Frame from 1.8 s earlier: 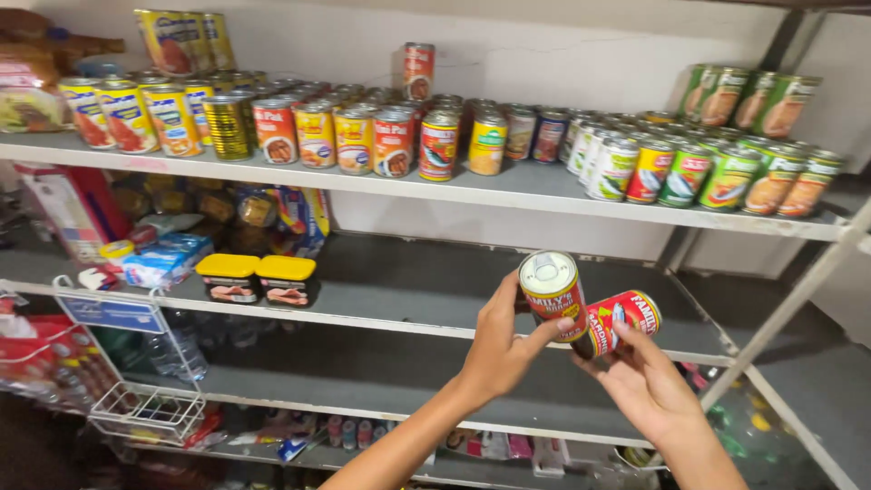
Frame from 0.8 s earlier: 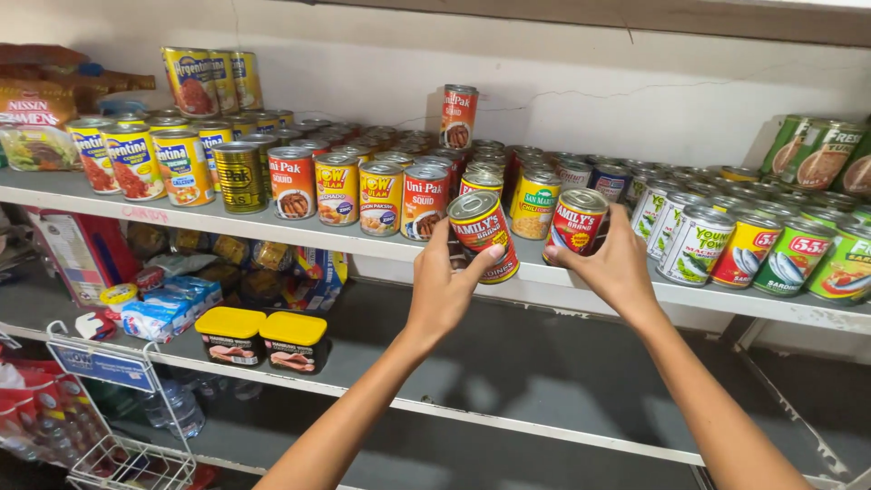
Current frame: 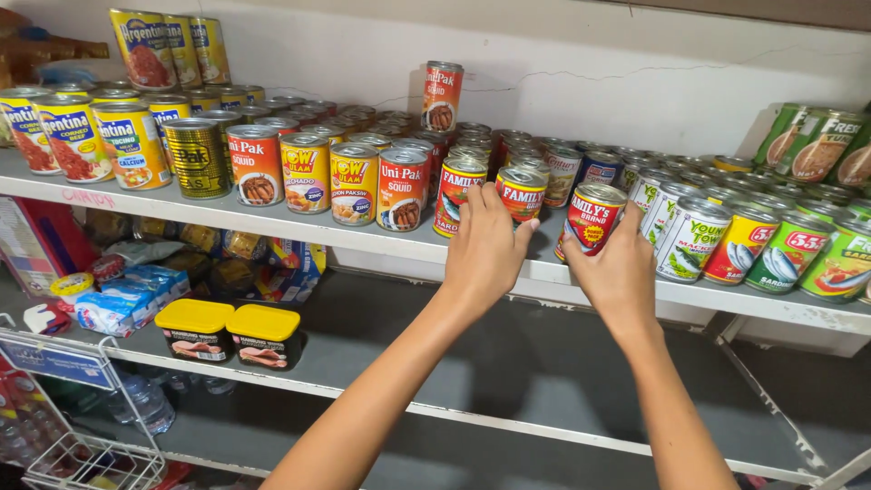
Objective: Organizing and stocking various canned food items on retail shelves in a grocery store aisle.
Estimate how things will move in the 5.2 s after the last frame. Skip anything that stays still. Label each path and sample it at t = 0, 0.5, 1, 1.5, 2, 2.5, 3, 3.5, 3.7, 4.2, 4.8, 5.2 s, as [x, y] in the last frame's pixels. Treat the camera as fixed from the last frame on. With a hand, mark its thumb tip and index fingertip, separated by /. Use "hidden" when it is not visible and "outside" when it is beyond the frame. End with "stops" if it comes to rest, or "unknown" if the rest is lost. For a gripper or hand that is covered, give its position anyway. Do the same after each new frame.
orange-red Family's sardine can: [520, 197] [528, 207] [521, 220] [521, 220] [521, 220] [521, 220] [521, 220] [521, 220] [521, 220] [514, 214] [540, 142] [492, 100]
red Family's sardine can: [589, 223] [598, 219] [596, 93] [494, 78] [475, 91] [473, 92] [476, 92] [477, 91] [474, 94] [474, 94] [474, 94] hidden
left hand: [537, 225]/[496, 198] [548, 239]/[507, 168] [556, 265]/[560, 242] [541, 257]/[531, 254] [524, 238]/[528, 252] [528, 250]/[530, 260] [529, 254]/[530, 258] [538, 257]/[532, 259] [542, 261]/[534, 254] [489, 236]/[483, 214] [472, 215]/[468, 178] [465, 223]/[462, 196]
right hand: [566, 236]/[619, 202] [570, 233]/[615, 207] [563, 124]/[598, 96] [480, 98]/[509, 77] [471, 111]/[502, 84] [471, 107]/[491, 88] [476, 109]/[503, 81] [473, 108]/[492, 86] [491, 94]/[529, 71] [529, 220]/[567, 184] [517, 169]/[551, 149] [478, 115]/[518, 96]

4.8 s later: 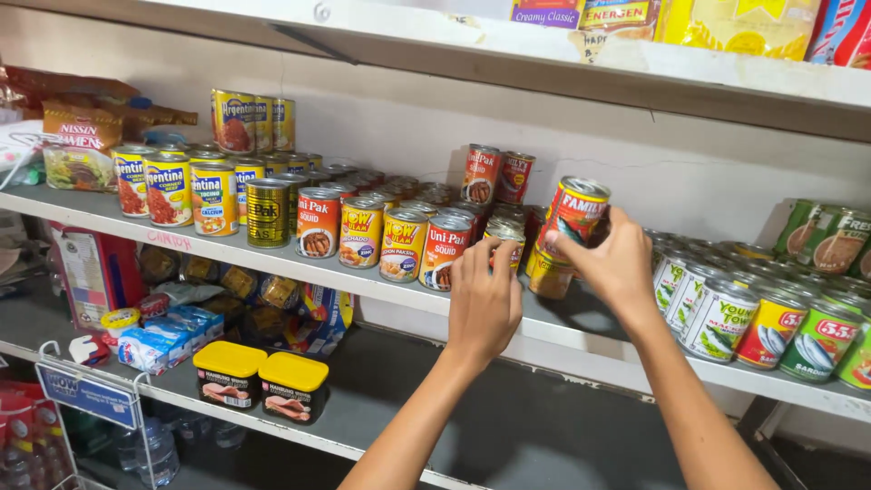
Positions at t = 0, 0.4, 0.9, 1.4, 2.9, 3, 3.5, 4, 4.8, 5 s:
orange-red Family's sardine can: [573, 218] [527, 180] [512, 180] [513, 181] [510, 181] [510, 181] [510, 181] hidden hidden hidden
left hand: [513, 276]/[512, 244] [503, 282]/[503, 259] [502, 288]/[502, 270] [503, 291]/[503, 272] [581, 382]/[596, 364] [660, 434]/[682, 419] outside unknown
right hand: [552, 239]/[582, 225] [514, 192]/[549, 178] [495, 190]/[523, 178] [497, 190]/[521, 179] [748, 438]/[767, 346] outside/[853, 394] unknown

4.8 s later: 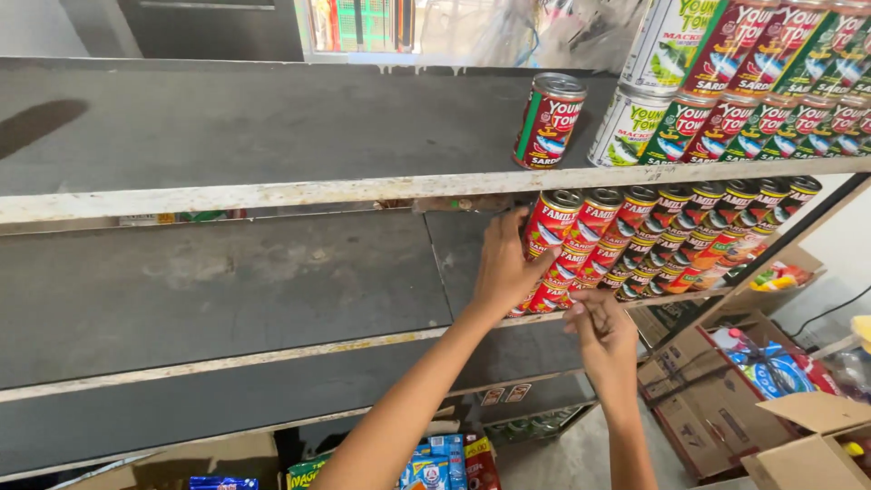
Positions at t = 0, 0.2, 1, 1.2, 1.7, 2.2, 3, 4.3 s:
red Family's sardine can: [550, 225] [555, 218] [494, 236] [483, 249] [505, 251] [484, 265] [46, 400] hidden
orange-red Family's sardine can: [565, 264] [565, 264] [533, 257] [535, 259] [540, 262] [530, 271] [191, 363] hidden
left hand: [553, 248]/[529, 216] [575, 234]/[533, 189] [514, 249]/[492, 215] [490, 240]/[488, 232] [503, 241]/[518, 244] [483, 256]/[493, 239] [3, 414]/[30, 388] unknown
right hand: [577, 305]/[574, 299] [578, 312]/[578, 302] [514, 277]/[562, 255] [510, 275]/[562, 254] [515, 269]/[564, 256] [503, 276]/[558, 253] [231, 355]/[199, 333] unknown

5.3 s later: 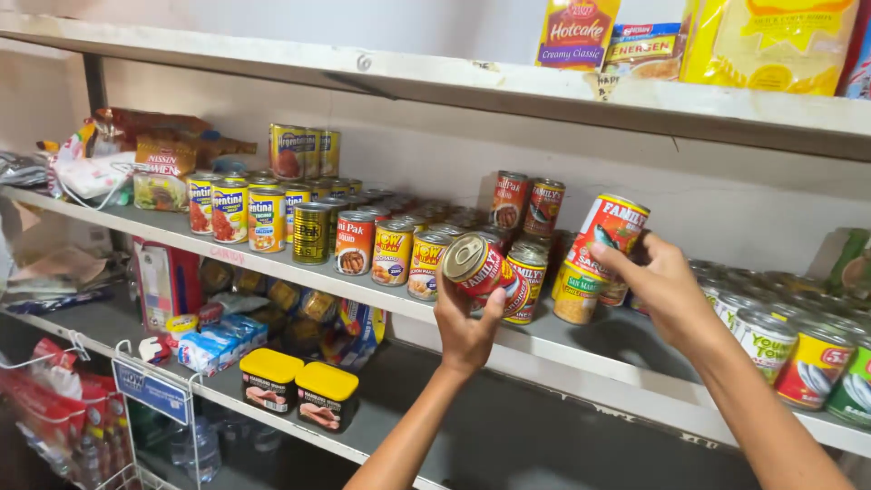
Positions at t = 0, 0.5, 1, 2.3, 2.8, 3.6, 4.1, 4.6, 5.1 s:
red Family's sardine can: [485, 274] [490, 282] [487, 283] [544, 228] [544, 206] [535, 213] stops
orange-red Family's sardine can: [606, 238] [543, 206] [536, 212] [517, 188] hidden hidden hidden hidden hidden
left hand: [501, 287]/[467, 249] [505, 301]/[465, 253] [503, 299]/[468, 255] [529, 211]/[536, 206] [541, 194]/[529, 196] [528, 214]/[519, 209] [532, 218]/[509, 200] [610, 293]/[617, 239] outside
right hand: [597, 253]/[600, 245] [533, 217]/[556, 204] [523, 222]/[548, 222] [542, 245]/[529, 231] [539, 210]/[546, 210] [531, 226]/[545, 221] [534, 234]/[555, 214] [626, 310]/[642, 256] outside

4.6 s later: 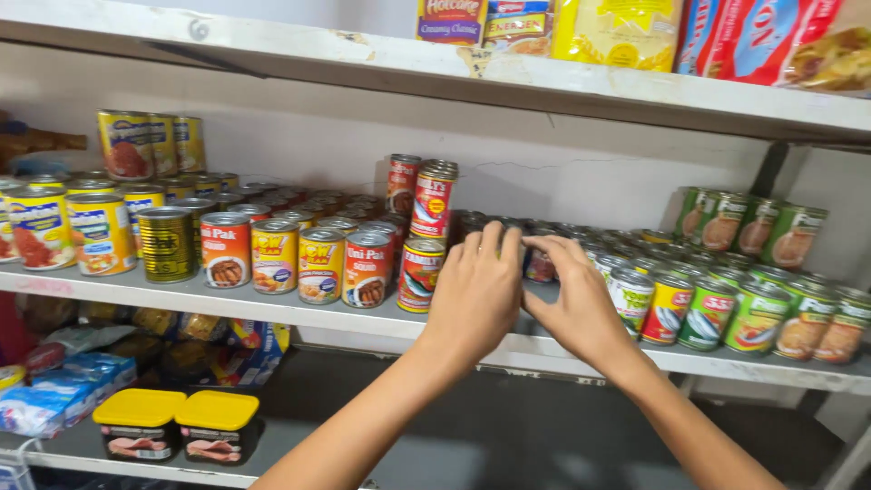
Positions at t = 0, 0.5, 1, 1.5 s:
left hand: [506, 280]/[507, 229] outside unknown
right hand: [521, 292]/[531, 241] outside unknown

